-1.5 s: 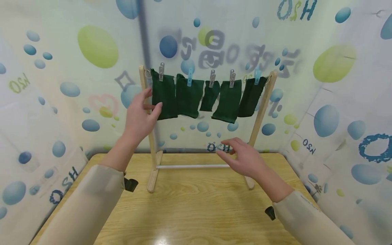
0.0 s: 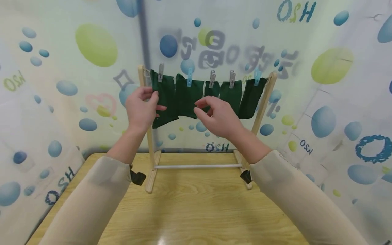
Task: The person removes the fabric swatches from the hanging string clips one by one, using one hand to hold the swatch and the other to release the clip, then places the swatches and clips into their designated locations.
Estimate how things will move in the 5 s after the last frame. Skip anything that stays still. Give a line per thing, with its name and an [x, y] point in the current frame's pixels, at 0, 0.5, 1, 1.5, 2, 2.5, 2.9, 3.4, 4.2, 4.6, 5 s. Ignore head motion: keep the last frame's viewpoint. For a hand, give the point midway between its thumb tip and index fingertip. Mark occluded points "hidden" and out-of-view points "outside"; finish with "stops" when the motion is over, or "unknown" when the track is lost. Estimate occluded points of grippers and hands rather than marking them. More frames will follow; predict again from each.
dark green fabric swatch: [165, 98] [165, 99] [164, 101] [164, 103] [162, 101] [160, 100] [160, 97] [157, 99] [150, 115] [148, 124] [143, 133]
gray plastic clip: [161, 72] [161, 72] [161, 72] [160, 77] [159, 78] [162, 75] [163, 75] [171, 73] [214, 101] [229, 115] [239, 128]
left hand: [154, 91] [152, 94] [151, 95] [151, 95] [151, 94] [151, 90] [149, 88] [146, 85] [145, 93] [144, 102] [139, 112]
right hand: [192, 109] [177, 85] [160, 68] [152, 68] [153, 71] [158, 74] [160, 75] [171, 71] [216, 101] [231, 116] [240, 130]

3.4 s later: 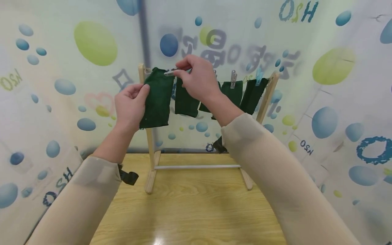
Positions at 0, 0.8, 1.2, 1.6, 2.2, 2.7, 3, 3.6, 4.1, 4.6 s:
dark green fabric swatch: [157, 99] [150, 115] [148, 124] [143, 133] [131, 152] [121, 166] [118, 170] [116, 176] [117, 182] [119, 182]
gray plastic clip: [171, 73] [216, 101] [230, 116] [240, 129] [255, 143] [265, 150] [268, 152] [271, 156] [268, 166] [263, 170]
left hand: [146, 85] [145, 93] [144, 102] [139, 112] [125, 131] [117, 142] [115, 150] [116, 160] [118, 165] [117, 170]
right hand: [171, 71] [217, 102] [232, 117] [241, 130] [255, 144] [265, 149] [268, 151] [271, 156] [268, 165] [264, 171]

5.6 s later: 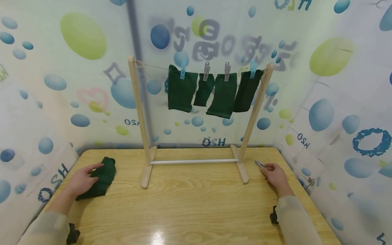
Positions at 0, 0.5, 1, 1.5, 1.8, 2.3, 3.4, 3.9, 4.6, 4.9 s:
dark green fabric swatch: [102, 179] [106, 182] [105, 185] [103, 187] [103, 186] [103, 188] [101, 185] stops
left hand: [96, 171] [109, 166] [107, 168] [105, 165] [106, 164] [108, 167] [107, 172] [108, 171] stops

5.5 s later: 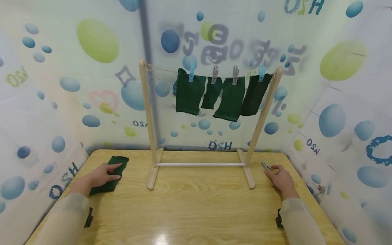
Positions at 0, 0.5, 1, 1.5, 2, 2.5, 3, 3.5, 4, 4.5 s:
dark green fabric swatch: [111, 182] [113, 174] stops
left hand: [118, 170] [111, 175] [111, 176] [109, 174] [123, 157] [140, 141] [161, 122] [176, 94] [178, 84] [177, 89]
right hand: [267, 170] [267, 170] [267, 170] [267, 169] [268, 151] [242, 132] [214, 101] [193, 73] [187, 66] [184, 68]

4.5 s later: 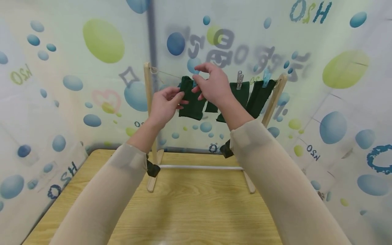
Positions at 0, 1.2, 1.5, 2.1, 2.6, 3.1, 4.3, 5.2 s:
dark green fabric swatch: [191, 99] [190, 98] [188, 97] [182, 112] [169, 130] [148, 151] [131, 173] [132, 174]
light blue plastic clip: [196, 80] [197, 78] [197, 74] [224, 84] [254, 124] [268, 153] [283, 177] [279, 175]
left hand: [181, 91] [181, 89] [184, 85] [176, 94] [163, 109] [142, 131] [126, 156] [129, 157]
right hand: [190, 71] [192, 77] [196, 72] [226, 83] [256, 123] [270, 153] [283, 176] [280, 178]

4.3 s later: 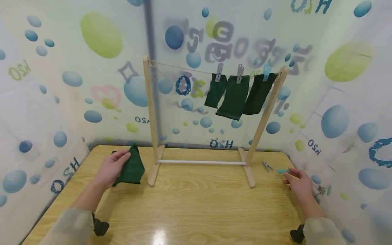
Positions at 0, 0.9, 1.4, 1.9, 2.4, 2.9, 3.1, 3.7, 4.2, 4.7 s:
dark green fabric swatch: [132, 168] [134, 169] [138, 168] [138, 170] [135, 170] [139, 168] stops
left hand: [127, 151] [130, 153] [132, 155] [128, 161] [125, 161] [137, 169] [138, 169] [144, 167] stops

